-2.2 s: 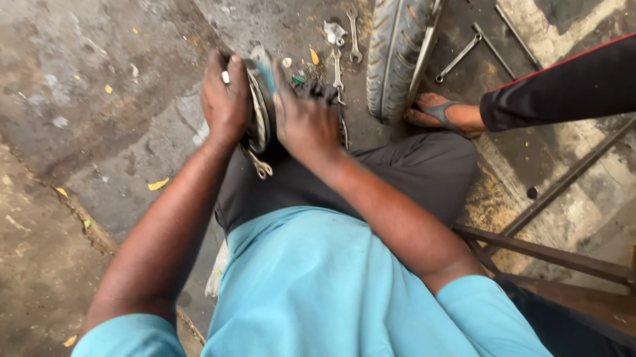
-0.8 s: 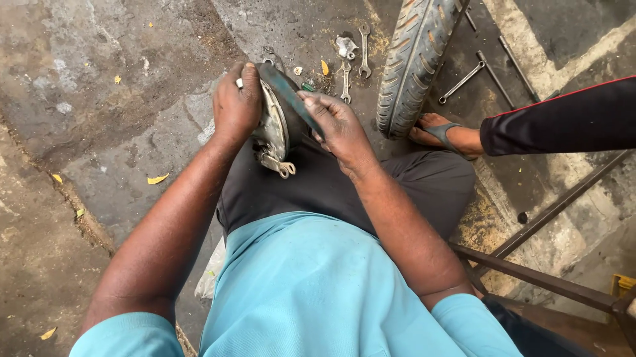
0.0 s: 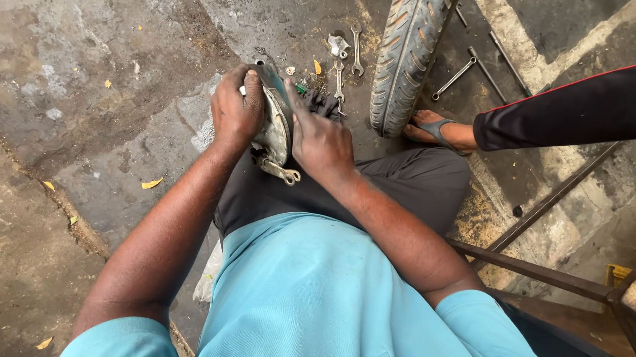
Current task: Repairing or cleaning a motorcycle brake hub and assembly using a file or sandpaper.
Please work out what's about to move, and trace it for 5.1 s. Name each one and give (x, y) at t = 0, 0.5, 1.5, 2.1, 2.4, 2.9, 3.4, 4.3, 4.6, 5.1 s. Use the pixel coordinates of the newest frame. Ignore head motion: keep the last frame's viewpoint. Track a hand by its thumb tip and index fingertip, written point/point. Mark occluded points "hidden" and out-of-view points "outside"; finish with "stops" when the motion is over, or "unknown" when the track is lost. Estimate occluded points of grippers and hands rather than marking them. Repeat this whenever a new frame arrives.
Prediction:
metal drum brake plate assembly: (274, 126) (273, 130) (271, 128) (269, 126) (271, 126) (268, 124) (268, 124) (266, 120) (267, 131) (268, 138)
flat blue-green file blade: (277, 81) (278, 90) (285, 91) (284, 85) (283, 89) (289, 80) (289, 79) (297, 120) (317, 106) (352, 117)
left hand: (254, 73)/(250, 67) (257, 73)/(249, 63) (256, 74)/(253, 65) (254, 72)/(250, 62) (254, 73)/(249, 63) (253, 71)/(247, 62) (254, 66)/(252, 62) (241, 71)/(234, 63) (246, 80)/(248, 80) (250, 98)/(250, 92)
right hand: (295, 117)/(294, 80) (296, 121)/(295, 80) (296, 123)/(301, 82) (296, 122)/(304, 81) (295, 122)/(302, 84) (297, 116)/(305, 77) (298, 119)/(307, 80) (306, 142)/(309, 114) (323, 128)/(324, 106) (338, 146)/(349, 110)

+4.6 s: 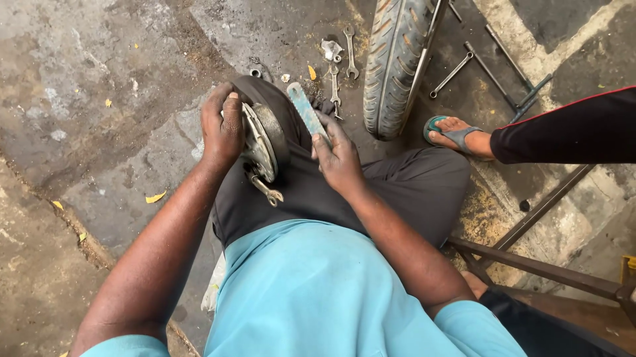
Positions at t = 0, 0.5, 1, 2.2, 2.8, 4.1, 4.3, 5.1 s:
metal drum brake plate assembly: (261, 143) (261, 151) (268, 153) (253, 150) (258, 159) (234, 133) (235, 137) (236, 145)
flat blue-green file blade: (308, 113) (344, 120) (349, 141) (337, 97) (288, 94) hidden hidden (239, 128)
dark gray rag: (324, 112) (324, 112) (324, 112) (317, 132) (284, 131) (313, 128) stops
left hand: (235, 96)/(238, 94) (239, 115)/(239, 107) (253, 118)/(252, 118) (229, 108)/(237, 113) (234, 127)/(234, 122) (194, 92)/(209, 102) (195, 93)/(211, 108) (198, 99)/(214, 107)
right hand: (316, 135)/(316, 112) (332, 152)/(341, 113) (347, 134)/(344, 129) (322, 122)/(313, 114) (272, 105)/(273, 90) (268, 163)/(245, 129) (269, 160)/(242, 132) (263, 158)/(240, 126)

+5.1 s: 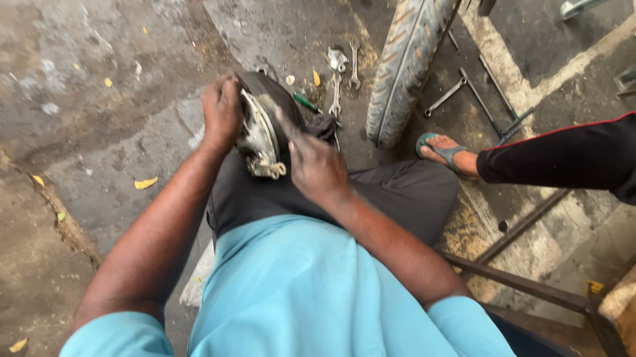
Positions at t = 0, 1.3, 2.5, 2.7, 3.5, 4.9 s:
metal drum brake plate assembly: (259, 132) (268, 121) (277, 104) (260, 85) (268, 109) (280, 126)
flat blue-green file blade: (276, 114) hidden hidden (314, 95) (325, 100) (299, 97)
left hand: (232, 80)/(244, 91) (255, 65)/(256, 60) (280, 48)/(288, 66) (293, 50)/(297, 65) (268, 47)/(276, 66) (264, 71)/(269, 68)
right hand: (291, 148)/(280, 112) (305, 138)/(307, 105) (346, 131)/(361, 103) (313, 131)/(330, 104) (319, 136)/(342, 89) (307, 129)/(315, 82)

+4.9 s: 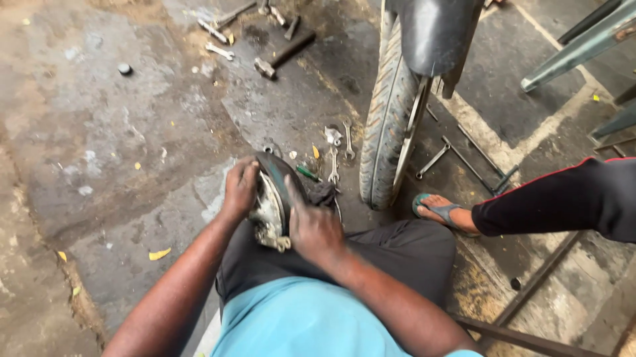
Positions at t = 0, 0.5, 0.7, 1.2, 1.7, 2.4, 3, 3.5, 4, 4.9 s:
metal drum brake plate assembly: (270, 206) (269, 213) (269, 216) (267, 215) (264, 207) (267, 213) (270, 218) (275, 221) (276, 219) (275, 215)
flat blue-green file blade: (281, 182) (292, 187) (296, 189) (275, 184) (274, 182) (274, 180) (277, 182) (282, 172) (285, 177) (278, 174)
left hand: (254, 163)/(258, 160) (249, 172)/(255, 168) (249, 173)/(254, 171) (248, 172)/(255, 171) (248, 164)/(259, 170) (250, 172)/(256, 169) (257, 175)/(257, 167) (265, 179)/(261, 168) (267, 177)/(264, 166) (266, 174)/(264, 166)
right hand: (291, 208)/(293, 170) (297, 219)/(293, 189) (304, 212)/(304, 184) (291, 214)/(287, 180) (290, 213)/(289, 180) (289, 211)/(290, 176) (293, 212)/(293, 179) (295, 206)/(293, 173) stops

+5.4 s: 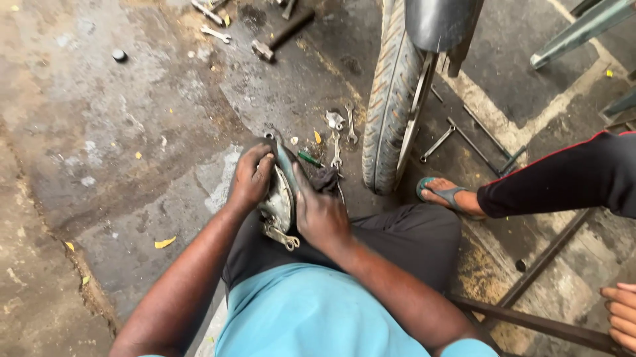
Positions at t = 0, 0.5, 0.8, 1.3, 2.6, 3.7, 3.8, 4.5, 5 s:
metal drum brake plate assembly: (279, 203) (277, 201) (275, 203) (271, 196) (267, 189) (266, 192) (265, 190) (260, 197) (273, 200)
flat blue-green file blade: (285, 162) (286, 162) (281, 163) (274, 166) (276, 163) (279, 173) (279, 169) (325, 176) (300, 154)
left hand: (269, 159)/(266, 149) (261, 155)/(264, 150) (258, 158)/(257, 150) (252, 153)/(255, 147) (243, 149)/(250, 159) (241, 150)/(245, 162) (241, 150)/(246, 163) (242, 151)/(246, 150) (265, 154)/(266, 158)
right hand: (298, 196)/(299, 160) (296, 190)/(297, 157) (292, 187)/(289, 157) (291, 197)/(288, 163) (289, 190)/(290, 159) (290, 200)/(292, 169) (292, 195)/(295, 166) (327, 201)/(327, 182) (306, 181)/(302, 175)

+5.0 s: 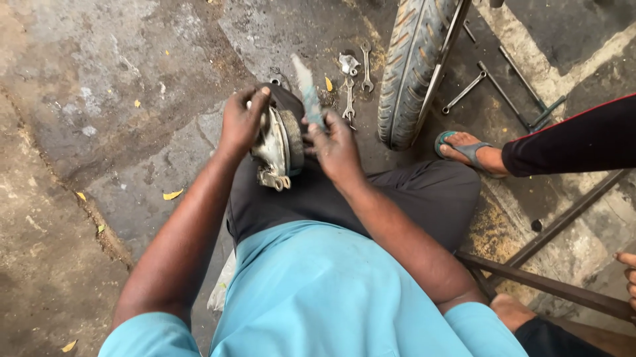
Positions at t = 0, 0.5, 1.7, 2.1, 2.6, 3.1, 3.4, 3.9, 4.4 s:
metal drum brake plate assembly: (277, 145) (284, 150) (276, 119) (278, 123) (280, 119) (278, 116) (278, 116) (279, 113) (281, 118)
flat blue-green file blade: (308, 94) (309, 102) (296, 104) (297, 104) (301, 97) (297, 100) (298, 99) (328, 88) (305, 100)
left hand: (268, 93)/(270, 98) (300, 219)/(283, 114) (292, 134)/(257, 78) (292, 141)/(268, 72) (286, 127)/(266, 78) (289, 117)/(261, 80) (289, 119)/(261, 83) (287, 119)/(259, 84) (296, 127)/(267, 89)
right hand: (313, 125)/(309, 119) (314, 131)/(308, 127) (308, 138)/(312, 99) (306, 141)/(315, 101) (306, 134)/(317, 93) (304, 137)/(319, 99) (306, 135)/(319, 96) (325, 126)/(336, 94) (314, 132)/(324, 92)

